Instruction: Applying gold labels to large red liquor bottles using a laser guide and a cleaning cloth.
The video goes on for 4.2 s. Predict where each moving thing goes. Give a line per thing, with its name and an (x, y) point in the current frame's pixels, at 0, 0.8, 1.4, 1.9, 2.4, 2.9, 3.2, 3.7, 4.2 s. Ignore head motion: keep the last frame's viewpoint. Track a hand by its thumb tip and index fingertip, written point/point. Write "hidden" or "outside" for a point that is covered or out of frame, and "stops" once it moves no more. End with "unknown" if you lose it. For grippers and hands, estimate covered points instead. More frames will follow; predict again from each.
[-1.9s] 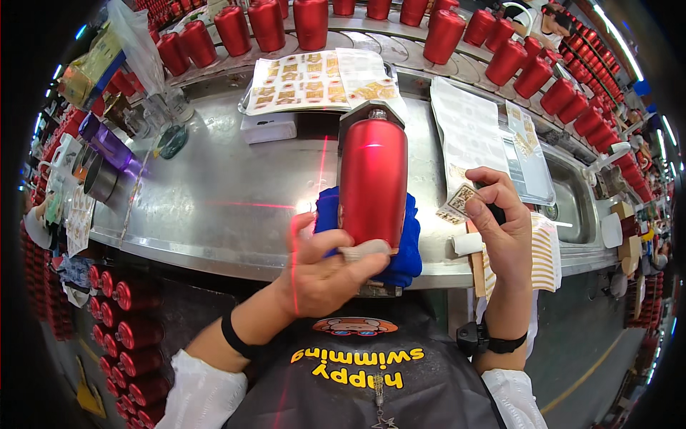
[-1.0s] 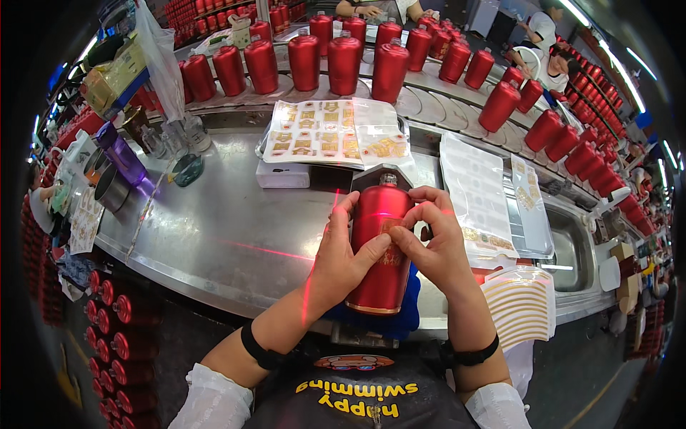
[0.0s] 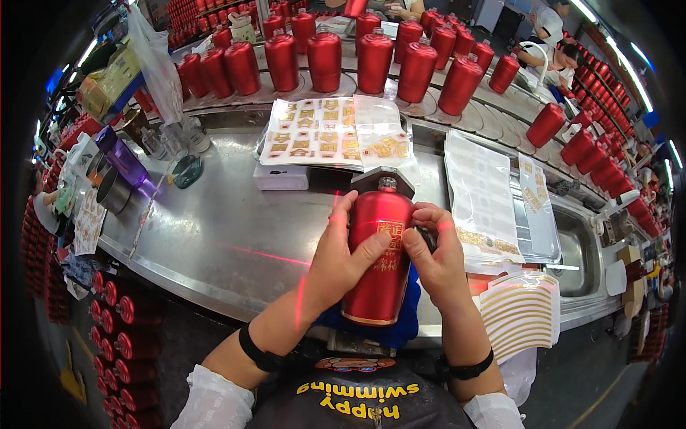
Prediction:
green squeegee card: (426, 238) (420, 245) (420, 247) (419, 246) (431, 237) (432, 246) (431, 236) (376, 255) (410, 247)
left hand: (382, 232)/(357, 197) (391, 258)/(349, 199) (383, 248)/(352, 197) (375, 231)/(355, 197) (381, 221)/(363, 193) (383, 226)/(360, 193) (386, 298)/(391, 239) (375, 323)/(345, 253) (380, 321)/(348, 252)
right hand: (402, 234)/(417, 217) (393, 241)/(417, 203) (390, 247)/(415, 204) (387, 251)/(415, 203) (414, 238)/(424, 206) (428, 225)/(439, 220) (418, 233)/(428, 225) (372, 246)/(377, 227) (402, 253)/(408, 238)

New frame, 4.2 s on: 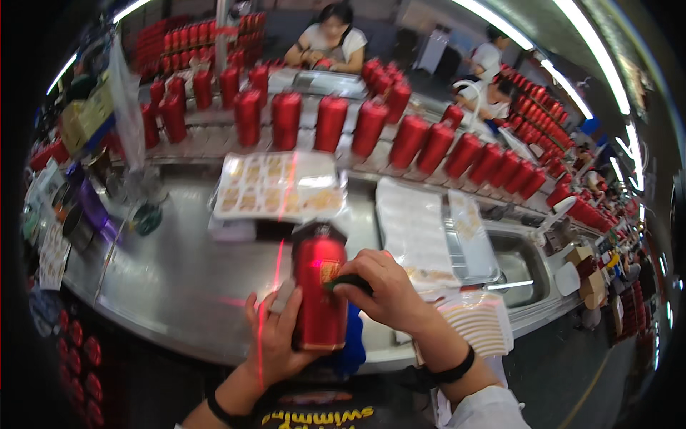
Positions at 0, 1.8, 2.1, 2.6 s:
red liquor bottle: (320, 292) (306, 303) (272, 295) (266, 309)
small gold label: (329, 275) (307, 313) hidden hidden
red liquor bottle: (248, 118) (350, 124) (364, 130) (386, 138)
left hand: (332, 350)/(296, 292) (310, 254)/(315, 260) (259, 298)/(254, 285) (233, 320)/(221, 306)
right hand: (341, 288)/(344, 275) (355, 117)/(368, 114) (363, 109)/(380, 108) (389, 119)/(399, 118)

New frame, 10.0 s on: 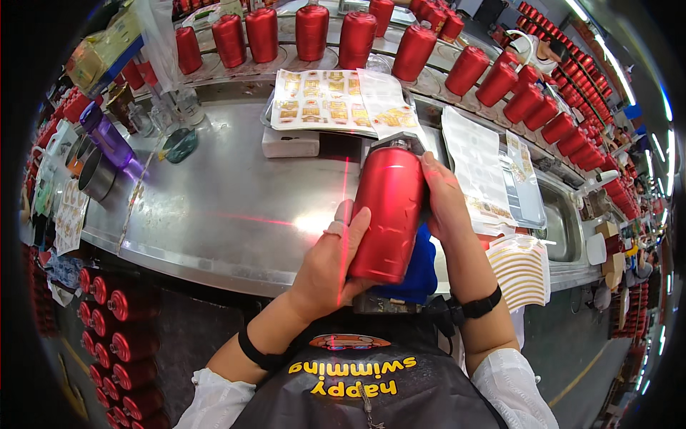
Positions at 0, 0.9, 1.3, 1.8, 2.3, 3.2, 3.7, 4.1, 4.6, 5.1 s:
green squeegee card: hidden hidden hidden hidden (517, 152) hidden hidden (432, 216) stops
red liquor bottle: (387, 212) (401, 216) stops
large gold character label: hidden (389, 126) (393, 106) (475, 161) (479, 154) (410, 204) (408, 204) (404, 204) stops
left hand: (383, 278)/(366, 209) (394, 276)/(383, 220) (393, 277)/(383, 220) (388, 274)/(372, 207) (390, 281)/(370, 208) (411, 216)/(375, 169) (410, 216)/(375, 171) (405, 212)/(370, 171) (401, 209)/(370, 172) (405, 180)/(383, 157)
right hand: (426, 155)/(402, 161) (402, 106)/(419, 114) (407, 97)/(411, 96) (480, 151)/(483, 152) (493, 154)/(500, 150) (416, 177)/(421, 170) (419, 167)/(424, 164) (419, 219)/(420, 178) (418, 225)/(419, 179) unknown

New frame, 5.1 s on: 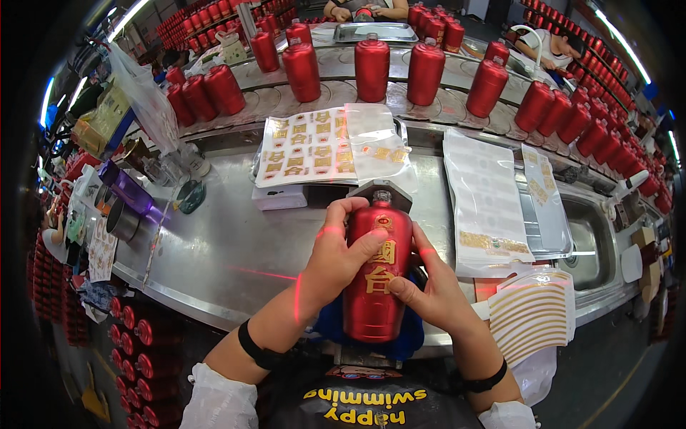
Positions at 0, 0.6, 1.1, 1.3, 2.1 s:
left hand: (381, 234)/(366, 205) (372, 217)/(363, 199) (367, 204)/(376, 178) (379, 211)/(379, 181) (375, 253)/(384, 213)

